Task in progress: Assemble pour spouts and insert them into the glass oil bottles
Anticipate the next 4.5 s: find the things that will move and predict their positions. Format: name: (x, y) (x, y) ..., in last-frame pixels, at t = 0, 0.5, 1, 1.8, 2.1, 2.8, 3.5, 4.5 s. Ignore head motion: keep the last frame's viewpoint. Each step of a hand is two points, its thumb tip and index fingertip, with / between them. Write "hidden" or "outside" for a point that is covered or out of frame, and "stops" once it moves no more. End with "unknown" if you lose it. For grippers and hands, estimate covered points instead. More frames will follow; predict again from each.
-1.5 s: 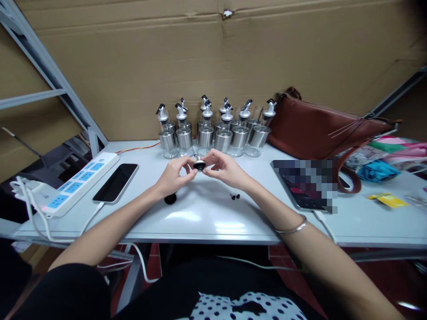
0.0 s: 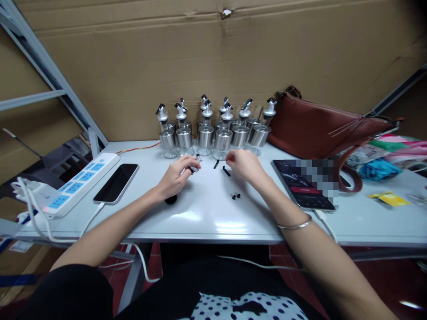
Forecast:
silver pour spout body: (194, 165) (190, 167) (199, 175) stops
black spout lever cap: hidden (232, 165) (209, 170) (208, 170) (207, 168) stops
left hand: (189, 170)/(200, 171) (197, 169)/(194, 168) (206, 184)/(205, 163) (205, 180)/(208, 161) (204, 180)/(208, 161) (204, 179)/(207, 162) (204, 179)/(206, 159) (204, 181)/(207, 164)
right hand: (232, 162)/(227, 163) (234, 167)/(231, 167) (204, 167)/(212, 167) (205, 169)/(210, 166) (206, 173)/(209, 166) stops

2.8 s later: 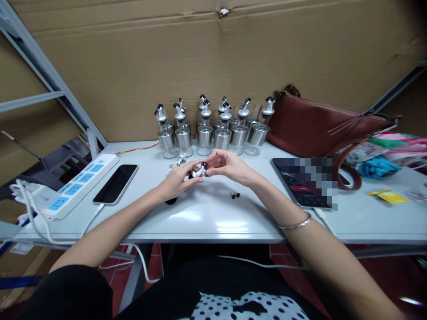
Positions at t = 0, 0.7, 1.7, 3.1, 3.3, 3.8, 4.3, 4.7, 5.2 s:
right hand: (205, 176)/(208, 164) (205, 174)/(207, 162) (204, 175)/(205, 164) (200, 171)/(205, 167) (200, 171)/(205, 169) (200, 170)/(201, 169) (201, 171)/(203, 170) stops

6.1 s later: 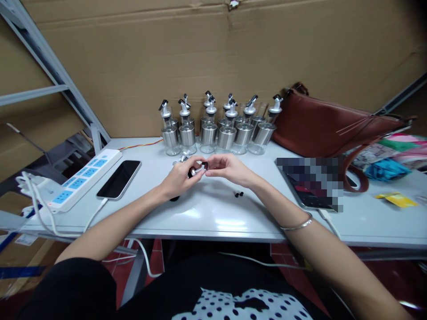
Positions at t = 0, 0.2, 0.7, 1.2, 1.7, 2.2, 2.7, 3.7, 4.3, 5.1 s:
right hand: (204, 176)/(203, 169) (206, 177)/(203, 170) (206, 179)/(205, 170) (205, 179)/(206, 169) (203, 176)/(206, 166) (202, 173)/(205, 166) (201, 170)/(206, 169) (201, 171)/(201, 168) (203, 164)/(200, 163) (204, 162)/(201, 161)

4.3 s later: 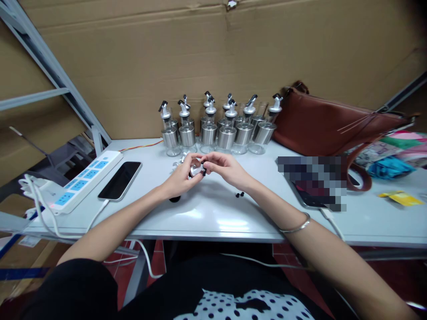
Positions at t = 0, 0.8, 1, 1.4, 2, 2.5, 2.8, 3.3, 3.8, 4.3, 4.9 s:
silver pour spout body: (196, 172) (197, 171) (197, 170) (197, 170) (199, 172) (199, 172) (200, 173) (201, 174) (201, 174) (208, 178) (224, 171)
black rubber stopper: (191, 174) (190, 173) (190, 173) (189, 173) (190, 174) (190, 174) hidden hidden hidden (199, 179) (216, 172)
black spout lever cap: (204, 170) (206, 169) (205, 169) (204, 169) (206, 172) (205, 173) (206, 173) (205, 172) (209, 173) (222, 176) (236, 171)
left hand: (203, 174)/(204, 159) (204, 170)/(201, 159) (203, 169)/(202, 161) (201, 169)/(202, 161) (202, 171)/(202, 163) (202, 169)/(201, 165) (201, 167)/(198, 167) (199, 165)/(197, 167) (197, 170)/(199, 170) (205, 183)/(205, 183) (148, 115)/(158, 119)
right hand: (203, 165)/(200, 163) (205, 163)/(202, 161) (205, 165)/(202, 162) (205, 175)/(201, 163) (207, 180)/(200, 167) (206, 179)/(201, 169) (207, 179)/(201, 167) (204, 180)/(201, 169) (194, 186)/(203, 174) (219, 189)/(215, 173) (238, 171)/(235, 167)

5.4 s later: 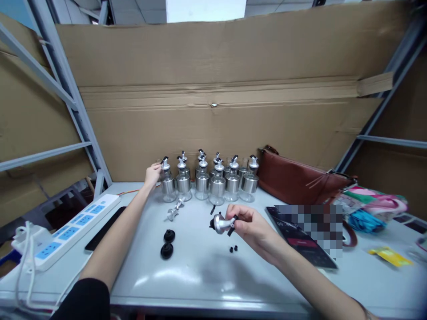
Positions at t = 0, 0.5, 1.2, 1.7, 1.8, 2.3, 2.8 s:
silver pour spout body: (221, 224) (222, 239) (220, 202) (220, 207) (216, 210) (217, 214) (176, 155)
black rubber stopper: (213, 224) (215, 243) hidden hidden hidden hidden hidden
black spout lever cap: (232, 225) (230, 228) (221, 195) (220, 196) (218, 201) (216, 203) (176, 145)
glass oil bottle with steel sleeve: (163, 181) (159, 166) (210, 240) (212, 244) (213, 243) (213, 246) (179, 187)
left hand: (166, 162)/(166, 165) (164, 151)/(163, 136) (220, 225)/(211, 207) (224, 233)/(215, 204) (223, 232)/(217, 207) (226, 233)/(224, 217) (186, 168)/(182, 163)
right hand: (232, 227)/(228, 221) (230, 228)/(237, 228) (224, 196)/(227, 200) (226, 193)/(218, 198) (217, 200)/(212, 206) (216, 200)/(214, 206) (212, 201)/(209, 203)

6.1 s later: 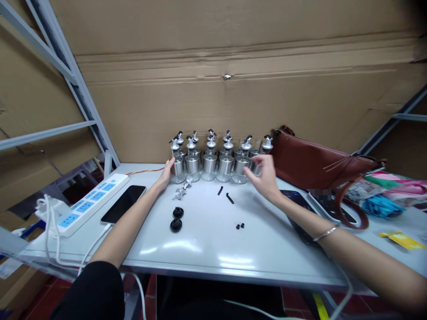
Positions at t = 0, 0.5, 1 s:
right hand: (245, 167)/(249, 158) (254, 161)/(257, 157) (253, 161)/(256, 154)

